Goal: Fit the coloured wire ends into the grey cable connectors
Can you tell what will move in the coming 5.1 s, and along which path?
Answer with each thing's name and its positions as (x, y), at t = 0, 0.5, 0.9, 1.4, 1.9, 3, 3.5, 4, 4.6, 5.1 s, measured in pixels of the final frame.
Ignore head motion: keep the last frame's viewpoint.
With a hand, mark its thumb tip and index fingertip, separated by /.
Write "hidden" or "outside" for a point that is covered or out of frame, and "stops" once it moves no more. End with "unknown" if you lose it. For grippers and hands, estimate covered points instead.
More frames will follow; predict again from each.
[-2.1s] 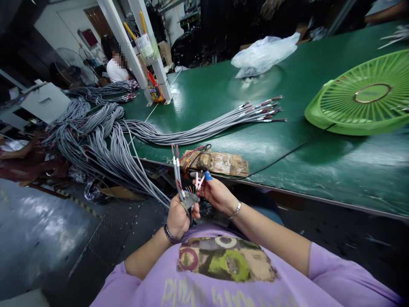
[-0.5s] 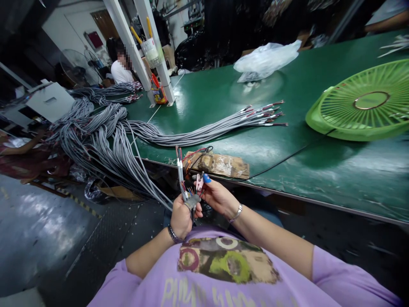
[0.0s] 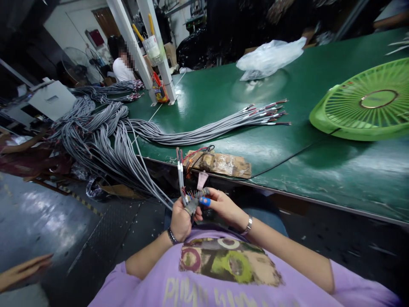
right hand: (201, 199)/(200, 200) (198, 199)/(200, 202) (205, 191)/(205, 195) (205, 174)/(200, 180) (208, 181)/(202, 188) (209, 179)/(202, 189) (208, 173)/(200, 181) (209, 172)/(203, 183) (205, 175)/(200, 178) (205, 175)/(200, 177)

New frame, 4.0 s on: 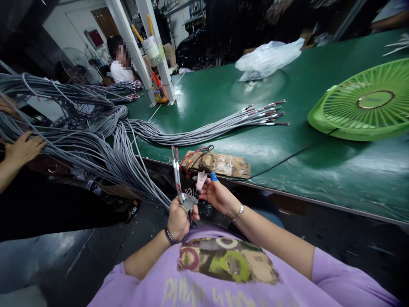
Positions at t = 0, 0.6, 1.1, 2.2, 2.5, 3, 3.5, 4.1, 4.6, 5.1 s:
bunch of grey cables with coloured wire ends: (180, 194) (180, 192) (183, 192) (183, 196) (183, 196) (176, 194) (180, 191) (184, 199) (185, 200) (196, 201)
left hand: (195, 197)/(193, 199) (194, 194)/(193, 196) (196, 194)/(195, 196) (197, 198)/(193, 202) (196, 198)/(194, 201) (193, 203)/(193, 202) (196, 198)/(196, 198) (197, 202)/(199, 202) (198, 205)/(203, 204) (208, 209)/(206, 210)
right hand: (208, 173)/(202, 183) (204, 175)/(200, 178) (204, 175)/(200, 178) (200, 198)/(202, 198) (199, 197)/(202, 199) (205, 179)/(201, 186) (205, 175)/(198, 180) (202, 198)/(203, 201) (204, 204)/(205, 207) (204, 201)/(207, 203)

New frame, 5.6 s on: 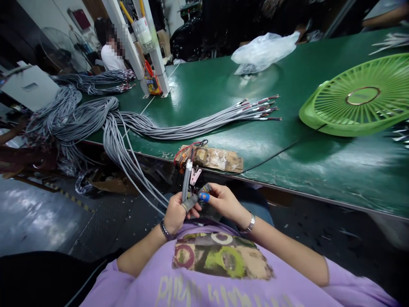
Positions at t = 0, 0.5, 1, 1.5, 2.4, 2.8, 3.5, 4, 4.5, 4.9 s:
bunch of grey cables with coloured wire ends: (185, 192) (186, 195) (184, 193) (178, 192) (181, 184) (180, 186) (183, 194) stops
left hand: (198, 197)/(196, 202) (197, 199)/(195, 206) (195, 196)/(195, 206) (191, 196)/(191, 203) (191, 191)/(190, 195) (191, 195)/(190, 199) (196, 199)/(191, 207) (195, 201)/(192, 206) (193, 199)/(191, 206) (192, 197)/(191, 204)
right hand: (199, 196)/(202, 198) (197, 196)/(197, 195) (196, 194)/(199, 198) (203, 186)/(203, 194) (199, 167)/(194, 175) (201, 167)/(194, 178) (190, 196)/(196, 195) (193, 197)/(194, 196) (198, 182)/(199, 186) (191, 191)/(195, 193)

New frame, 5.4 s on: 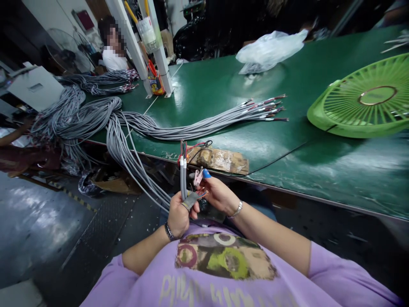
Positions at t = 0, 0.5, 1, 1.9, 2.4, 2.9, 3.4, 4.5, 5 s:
bunch of grey cables with coloured wire ends: (183, 190) (184, 190) (192, 198) (182, 193) (183, 189) (185, 188) (180, 189) (180, 191) (185, 194)
left hand: (195, 194)/(195, 200) (195, 193)/(195, 199) (200, 203)/(200, 209) (192, 197)/(192, 203) (195, 194)/(195, 197) (196, 193)/(196, 197) (192, 194)/(191, 198) (191, 193)/(191, 199) (195, 199)/(194, 205)
right hand: (204, 169)/(198, 179) (206, 170)/(198, 181) (199, 198)/(201, 199) (198, 193)/(201, 197) (202, 173)/(199, 184) (204, 167)/(196, 176) (204, 170)/(197, 177) (208, 172)/(200, 180) (196, 197)/(198, 199)

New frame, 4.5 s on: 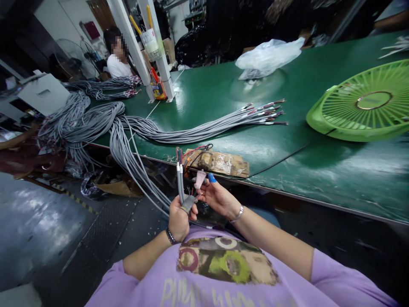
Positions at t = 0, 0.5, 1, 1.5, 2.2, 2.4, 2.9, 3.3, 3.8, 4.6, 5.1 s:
bunch of grey cables with coloured wire ends: (181, 194) (187, 197) (194, 198) (186, 190) (186, 191) (183, 192) (185, 188) (184, 192) (196, 199) (185, 195) (182, 193)
left hand: (192, 196)/(192, 201) (196, 202)/(195, 207) (204, 205)/(202, 211) (197, 194)/(197, 199) (198, 195)/(197, 201) (196, 196)/(196, 200) (196, 193)/(197, 197) (196, 196)/(196, 201) (206, 207)/(204, 210) (195, 198)/(195, 203) (194, 197)/(194, 203)
right hand: (209, 175)/(201, 183) (197, 199)/(199, 202) (196, 200)/(200, 202) (205, 174)/(198, 181) (207, 171)/(198, 180) (203, 175)/(199, 181) (205, 172)/(195, 178) (208, 175)/(198, 185) (199, 200)/(200, 202) (199, 197)/(202, 201) (206, 187)/(205, 195)

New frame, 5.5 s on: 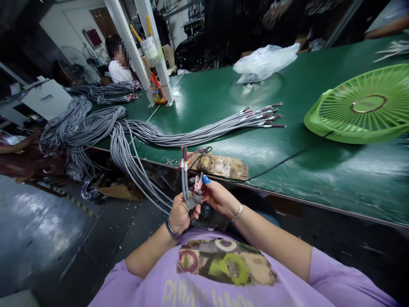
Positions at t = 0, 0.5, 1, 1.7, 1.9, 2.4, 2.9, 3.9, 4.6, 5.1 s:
left hand: (198, 195)/(200, 197) (198, 197)/(198, 202) (196, 197)/(196, 201) (196, 196)/(198, 200) (195, 197)/(196, 201) (195, 199)/(195, 203) (197, 202)/(197, 209) (193, 197)/(193, 201) (193, 198)/(192, 203) (195, 202)/(194, 206)
right hand: (202, 176)/(197, 186) (206, 174)/(199, 185) (204, 177)/(198, 184) (203, 177)/(198, 184) (205, 175)/(199, 184) (203, 179)/(197, 188) (195, 200)/(198, 202) (204, 176)/(198, 186) (206, 173)/(197, 183) (198, 201)/(200, 201)

